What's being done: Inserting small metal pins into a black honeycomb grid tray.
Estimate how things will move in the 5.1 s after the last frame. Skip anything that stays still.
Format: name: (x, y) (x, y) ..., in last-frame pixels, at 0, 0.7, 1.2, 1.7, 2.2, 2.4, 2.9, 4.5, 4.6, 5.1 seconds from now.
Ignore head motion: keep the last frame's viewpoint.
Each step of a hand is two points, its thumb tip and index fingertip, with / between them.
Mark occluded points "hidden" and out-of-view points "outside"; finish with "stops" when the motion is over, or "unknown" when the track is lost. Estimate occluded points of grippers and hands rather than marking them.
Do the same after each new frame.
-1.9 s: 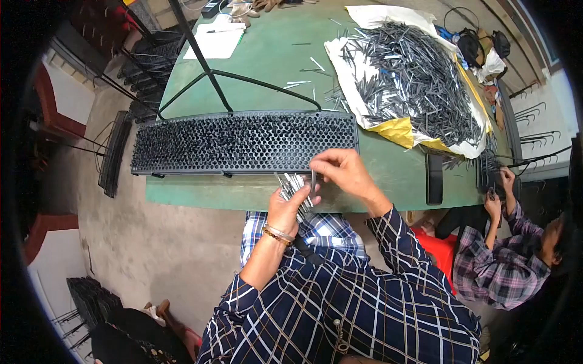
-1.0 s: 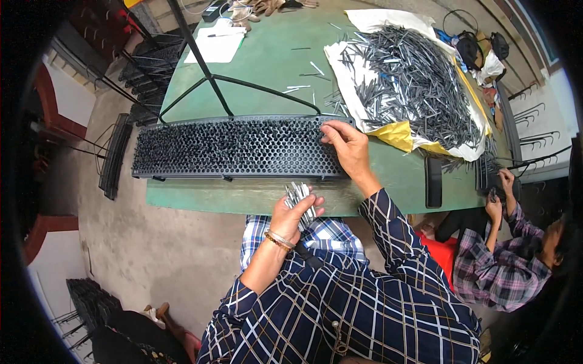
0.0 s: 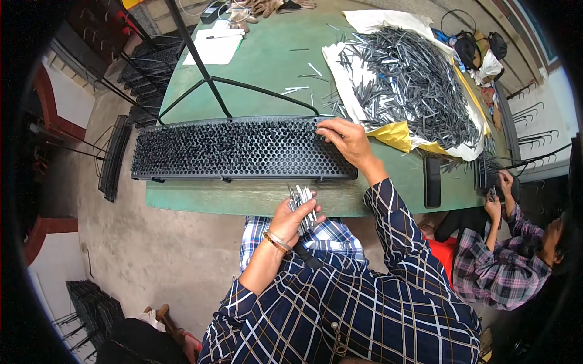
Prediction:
small pinch of metal pins: hidden hidden hidden (317, 184) (331, 131) (329, 134) (324, 138) (327, 136) stops
left hand: (314, 202)/(315, 195) (316, 204)/(317, 197) (316, 203)/(317, 196) (311, 190)/(310, 183) (316, 196)/(315, 189) (316, 196)/(315, 191) (321, 201)/(322, 193) stops
right hand: (322, 133)/(321, 127) (319, 137)/(319, 132) (325, 137)/(324, 132) (319, 171)/(318, 171) (333, 127)/(334, 123) (333, 130)/(334, 126) (329, 138)/(328, 133) (332, 136)/(333, 131) stops

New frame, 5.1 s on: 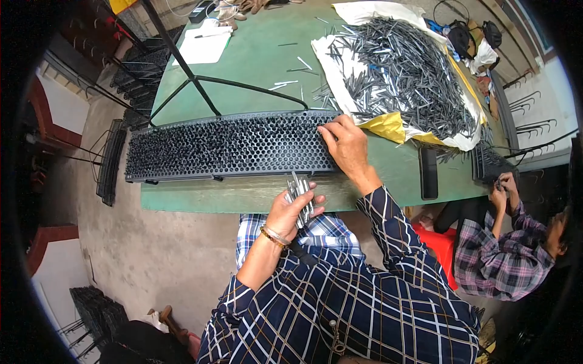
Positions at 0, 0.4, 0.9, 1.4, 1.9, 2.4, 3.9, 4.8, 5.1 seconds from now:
bundle of metal pins: (300, 195) (299, 194) (303, 194) (302, 195) (300, 196) (300, 197) (286, 199) (283, 198) (279, 194)
small pinch of metal pins: hidden hidden (330, 150) (332, 127) (329, 132) (328, 134) hidden hidden hidden
left hand: (311, 193)/(314, 186) (310, 191)/(314, 185) (315, 191)/(317, 185) (315, 194)/(316, 186) (315, 195)/(314, 187) (315, 197)/(314, 187) (295, 192)/(299, 186) (295, 198)/(299, 193) (289, 192)/(295, 188)
right hand: (323, 130)/(326, 127) (308, 166)/(308, 163) (335, 137)/(332, 136) (336, 126)/(336, 122) (333, 132)/(335, 127) (332, 135)/(335, 130) (296, 143)/(294, 141) (275, 135)/(277, 129) (278, 136)/(280, 131)

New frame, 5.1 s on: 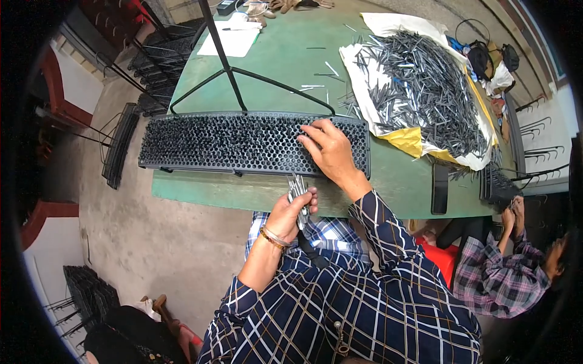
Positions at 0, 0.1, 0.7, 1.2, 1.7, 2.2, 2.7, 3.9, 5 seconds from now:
bundle of metal pins: (299, 196) (297, 195) (301, 186) (301, 191) (300, 191) (297, 185) (300, 186) (281, 193) (297, 185)
small pinch of metal pins: hidden hidden (311, 168) (316, 136) (318, 133) hidden hidden hidden hidden
left hand: (309, 194)/(315, 191) (308, 192)/(314, 189) (313, 187)/(317, 182) (313, 189)/(316, 184) (312, 189)/(316, 185) (304, 182)/(308, 182) (312, 189)/(312, 190) (291, 193)/(292, 193) (307, 186)/(308, 187)
right hand: (305, 138)/(307, 134) (305, 152)/(309, 151) (314, 154)/(313, 155) (323, 128)/(324, 124) (324, 129)/(324, 124) (314, 156)/(311, 156) (319, 131)/(319, 123) (308, 181)/(301, 169) (317, 140)/(317, 138)

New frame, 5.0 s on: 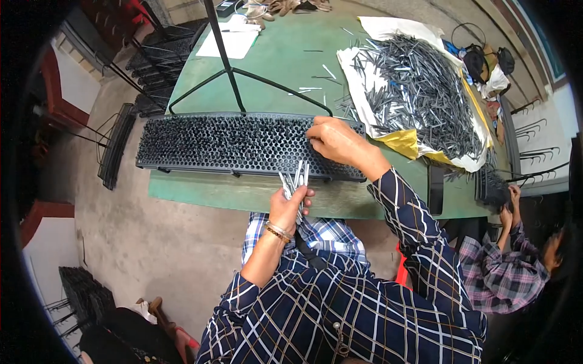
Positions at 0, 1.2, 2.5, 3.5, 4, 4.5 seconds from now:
bundle of metal pins: (295, 186) (294, 185) (297, 190) (298, 190) (297, 190) (300, 196)
right hand: (315, 141)/(315, 139) (317, 149)/(317, 142) (326, 140)/(327, 134) (326, 140)/(326, 133) (326, 139)/(327, 132) (322, 189)/(317, 179)

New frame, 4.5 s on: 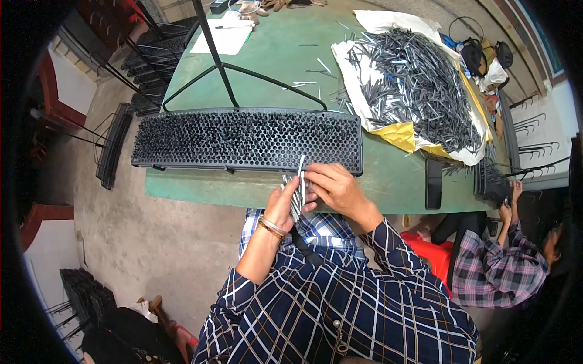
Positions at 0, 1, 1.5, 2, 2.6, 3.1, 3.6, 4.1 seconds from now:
thin metal pin: hidden hidden hidden hidden hidden (301, 162) (288, 130) hidden
right hand: (316, 184)/(310, 174) (327, 140)/(326, 135) (318, 133)/(317, 128) (325, 126)/(325, 123) (314, 140)/(315, 133) (309, 147)/(306, 144) (292, 133)/(291, 126) (290, 157)/(292, 153)

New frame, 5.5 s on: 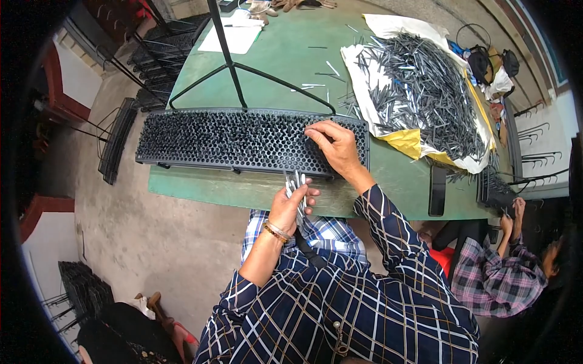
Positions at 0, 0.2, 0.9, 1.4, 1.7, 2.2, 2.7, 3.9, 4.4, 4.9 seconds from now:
bundle of metal pins: (296, 192) (293, 191) (296, 192) (299, 193) (303, 188) (297, 189) (299, 190) (307, 190) stops
small pinch of metal pins: hidden hidden hidden hidden (315, 169) (319, 137) (314, 139) hidden hidden hidden
thin metal pin: hidden hidden hidden hidden hidden hidden hidden (318, 173) (325, 131) (321, 141)
left hand: (305, 186)/(310, 181) (303, 186)/(307, 181) (306, 187)/(310, 182) (311, 186)/(317, 181) (313, 180)/(320, 180) (306, 180)/(313, 179) (308, 182)/(314, 181) (319, 185)/(325, 182) stops
right hand: (312, 132)/(310, 129) (311, 135)/(311, 132) (305, 144)/(305, 135) (307, 172)/(306, 169) (315, 159)/(316, 161) (324, 133)/(322, 130) (320, 139)/(318, 134) (322, 160)/(319, 158) (328, 138)/(330, 126) (326, 146)/(325, 137)

